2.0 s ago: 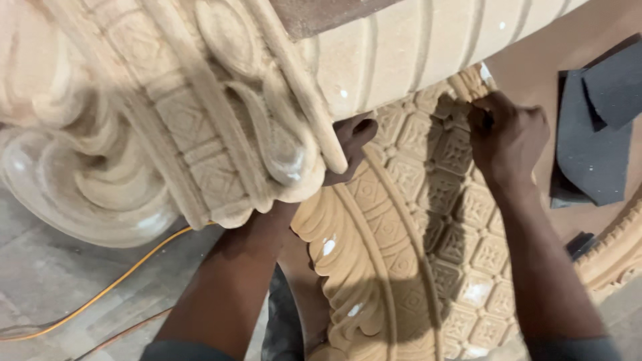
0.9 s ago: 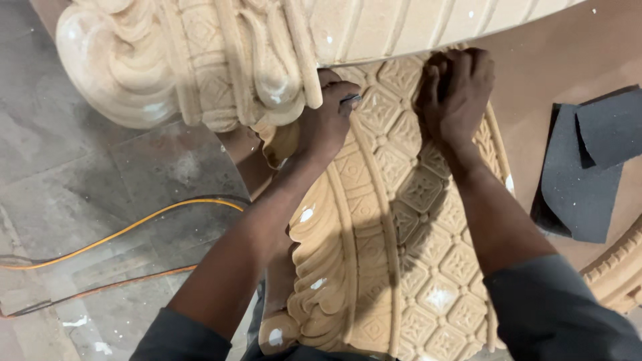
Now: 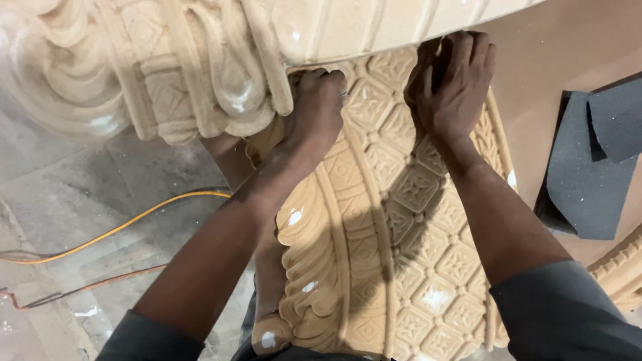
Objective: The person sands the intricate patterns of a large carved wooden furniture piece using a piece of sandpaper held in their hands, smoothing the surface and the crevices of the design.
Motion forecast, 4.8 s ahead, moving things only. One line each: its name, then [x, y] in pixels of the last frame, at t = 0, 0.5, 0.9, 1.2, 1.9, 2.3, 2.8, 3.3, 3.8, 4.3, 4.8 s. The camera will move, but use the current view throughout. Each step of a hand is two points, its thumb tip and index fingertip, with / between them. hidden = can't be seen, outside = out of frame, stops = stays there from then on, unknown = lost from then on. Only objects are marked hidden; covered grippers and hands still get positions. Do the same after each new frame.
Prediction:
left hand: [334, 91]/[340, 97] [342, 94]/[343, 82] [332, 61]/[328, 49] [344, 88]/[344, 83] [362, 106]/[370, 89] [361, 106]/[367, 78] [357, 59]/[360, 55] [367, 40]/[371, 27] [376, 29]/[379, 21] [385, 64]/[394, 38] [389, 24]/[389, 17]
right hand: [432, 63]/[449, 43] [431, 63]/[459, 29] [432, 62]/[459, 32] [433, 62]/[458, 38] [435, 62]/[469, 31] [432, 66]/[462, 32] [436, 66]/[464, 38] [437, 64]/[456, 38] [434, 66]/[453, 41] [435, 61]/[458, 36] [438, 67]/[458, 44]

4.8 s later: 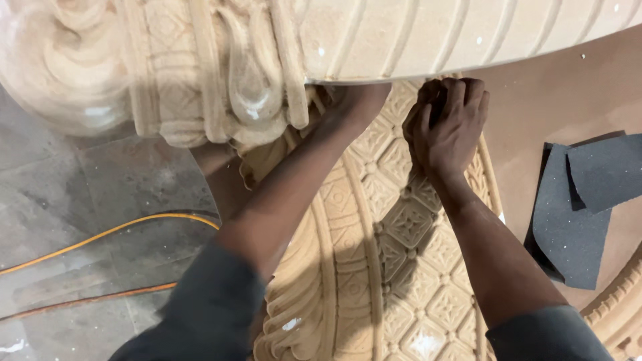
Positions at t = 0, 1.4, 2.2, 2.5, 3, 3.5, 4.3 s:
left hand: [385, 65]/[385, 60] [418, 56]/[426, 31] [395, 81]/[398, 80] [365, 78]/[365, 76] [346, 66]/[364, 40] [298, 62]/[292, 46] [315, 76]/[320, 51]

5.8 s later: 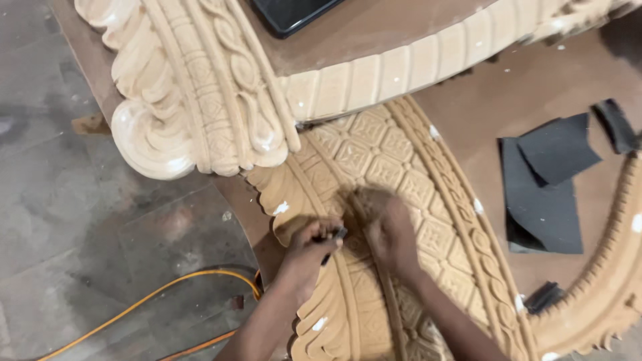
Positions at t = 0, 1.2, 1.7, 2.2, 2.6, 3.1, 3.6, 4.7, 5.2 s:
small folded piece of dark sandpaper: [334, 239] [384, 346] [403, 359] outside [453, 338] [476, 299] [471, 321] [454, 292] [430, 265]
left hand: [340, 242]/[341, 226] [377, 356]/[373, 342] [399, 357]/[396, 348] outside/[429, 355] [453, 345]/[450, 340] [349, 180]/[351, 169] [351, 175]/[349, 169] [343, 180]/[337, 173] [343, 182]/[336, 174]
right hand: [377, 225]/[367, 201] outside/[394, 346] outside/[414, 344] outside [462, 357]/[463, 335] [459, 332]/[470, 302] outside/[462, 319] [430, 342]/[449, 297] [404, 309]/[423, 271]

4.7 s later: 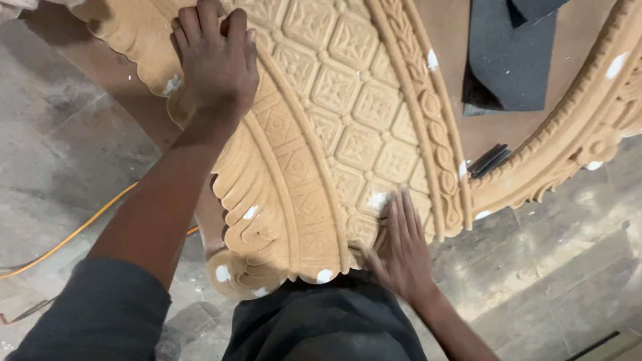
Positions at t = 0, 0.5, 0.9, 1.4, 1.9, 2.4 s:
small folded piece of dark sandpaper: [397, 193] [372, 160] [395, 198] [402, 190] [382, 177] [365, 251]
left hand: [250, 38]/[238, 25] [250, 42]/[238, 28] [323, 168]/[315, 120] [324, 170]/[321, 122] [316, 175]/[314, 136] [318, 168]/[316, 127]
right hand: [361, 248]/[391, 198] [336, 213]/[364, 168] [350, 242]/[391, 195] [363, 226]/[394, 189] [356, 228]/[378, 188] [335, 300]/[355, 253]

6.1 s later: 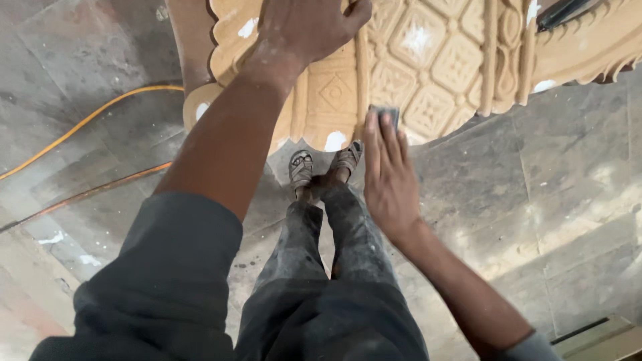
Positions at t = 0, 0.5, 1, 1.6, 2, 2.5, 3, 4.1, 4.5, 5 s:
small folded piece of dark sandpaper: [385, 116] [390, 105] [387, 46] [380, 76] outside outside outside outside outside outside
right hand: [390, 164]/[376, 122] [397, 135]/[387, 90] [377, 95]/[379, 59] [374, 113]/[370, 68] [339, 54]/outside [351, 75]/[370, 3] outside outside outside outside

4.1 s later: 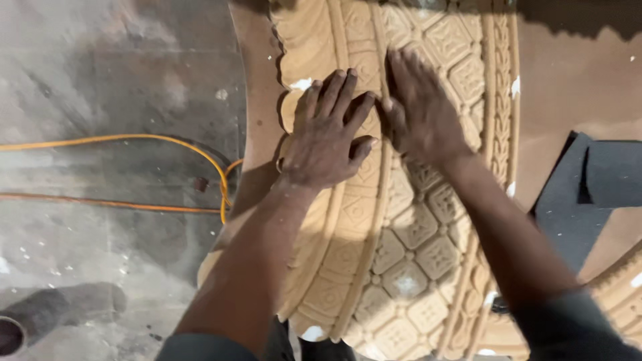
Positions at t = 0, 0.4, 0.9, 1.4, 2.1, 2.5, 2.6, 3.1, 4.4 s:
small folded piece of dark sandpaper: [410, 133] [414, 131] [391, 44] [392, 40] [393, 35] hidden hidden hidden [407, 32]
left hand: [377, 143]/[373, 93] [374, 140]/[370, 94] [373, 137]/[367, 94] [371, 136]/[366, 91] [368, 136]/[364, 90] stops
right hand: [383, 107]/[390, 74] [412, 137]/[433, 125] [399, 40]/[403, 54] [396, 24]/[400, 36] [398, 37]/[402, 36] outside outside outside [435, 32]/[419, 3]

